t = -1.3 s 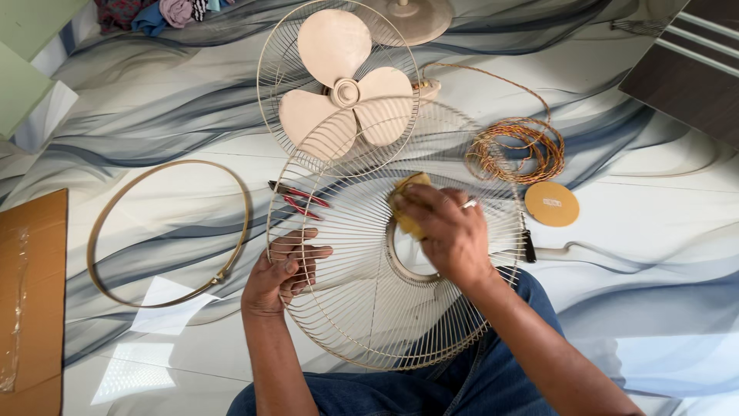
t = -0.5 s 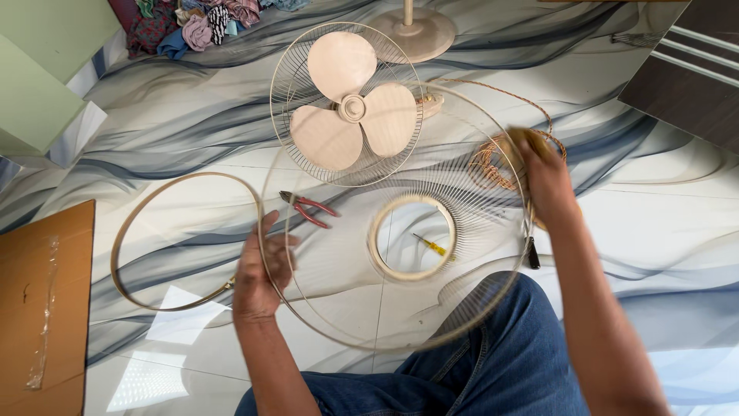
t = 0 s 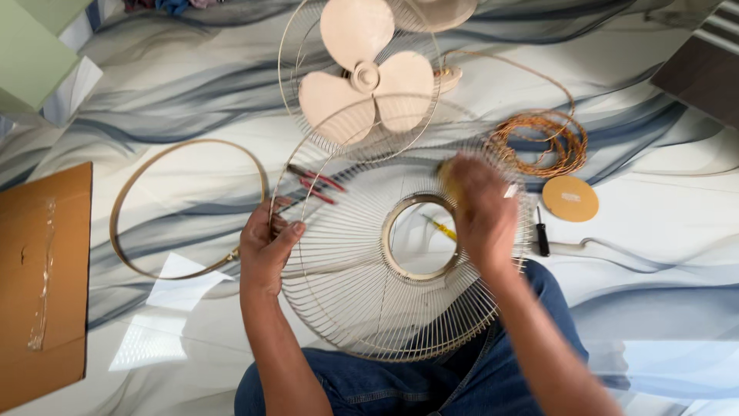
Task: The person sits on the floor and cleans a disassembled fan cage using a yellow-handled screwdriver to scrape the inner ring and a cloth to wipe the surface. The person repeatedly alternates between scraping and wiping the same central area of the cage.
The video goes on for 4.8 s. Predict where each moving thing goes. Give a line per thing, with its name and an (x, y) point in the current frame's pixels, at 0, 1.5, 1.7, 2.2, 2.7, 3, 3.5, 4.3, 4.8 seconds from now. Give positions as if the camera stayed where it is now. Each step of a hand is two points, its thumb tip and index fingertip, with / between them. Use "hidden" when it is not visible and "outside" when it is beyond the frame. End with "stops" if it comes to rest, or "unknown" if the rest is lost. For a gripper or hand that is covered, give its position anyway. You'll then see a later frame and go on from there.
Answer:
round wire fan cage with open center ring: (404, 231) (407, 227) (410, 228) (406, 226) (394, 234) (389, 251) (387, 243) (378, 233) (383, 240)
mustard yellow cloth: (453, 180) (411, 288) (398, 259) (531, 210) (566, 172) (555, 219) (506, 229) (392, 260) (474, 192)
left hand: (303, 223)/(288, 200) (300, 218)/(290, 199) (302, 219)/(292, 199) (285, 206)/(283, 199) (192, 236)/(229, 199) (247, 243)/(255, 178) (266, 234)/(290, 164) (292, 250)/(319, 155) (287, 260)/(320, 163)
right hand: (466, 189)/(456, 170) (416, 294)/(386, 272) (416, 260)/(393, 241) (539, 202)/(536, 194) (588, 162)/(567, 154) (576, 212)/(552, 207) (499, 237)/(504, 210) (390, 253)/(380, 251) (458, 195)/(459, 182)

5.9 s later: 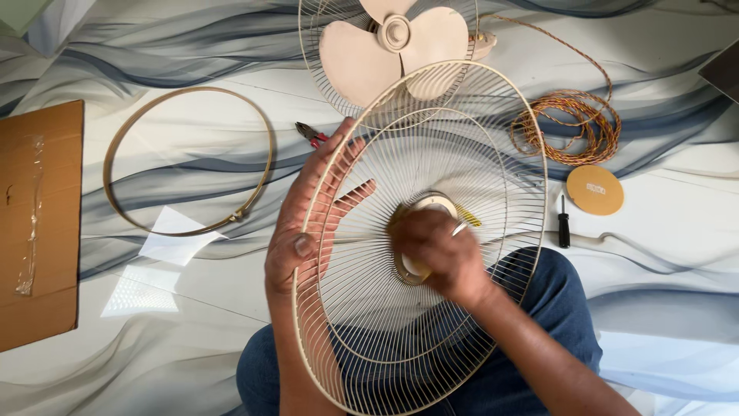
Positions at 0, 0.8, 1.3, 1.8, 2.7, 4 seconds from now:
round wire fan cage with open center ring: (421, 237) (400, 233) (398, 228) (398, 238) (392, 235) (388, 234)
mustard yellow cloth: (406, 235) (425, 202) (425, 278) (397, 197) (386, 262) (445, 212)
left hand: (309, 243)/(338, 135) (275, 216)/(294, 134) (265, 197)/(291, 135) (282, 193)/(299, 130) (271, 192)/(297, 130) (269, 227)/(298, 134)
right hand: (419, 245)/(399, 233) (430, 209)/(412, 188) (428, 293)/(429, 276) (411, 207)/(396, 184) (408, 271)/(383, 251) (447, 218)/(454, 208)

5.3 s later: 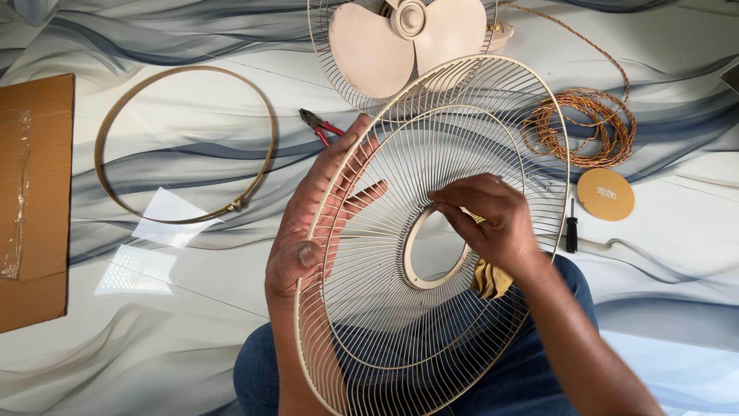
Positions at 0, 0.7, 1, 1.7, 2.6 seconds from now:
mustard yellow cloth: (492, 278) (492, 278) (492, 278) (497, 274) (491, 187)
left hand: (316, 257)/(350, 136) (318, 250)/(351, 135) (306, 243)/(343, 134) (329, 209)/(337, 137) (347, 170)/(317, 153)
right hand: (439, 208)/(434, 197) (430, 216)/(426, 207) (434, 206)/(436, 196) (484, 245)/(489, 213) (516, 170)/(509, 158)

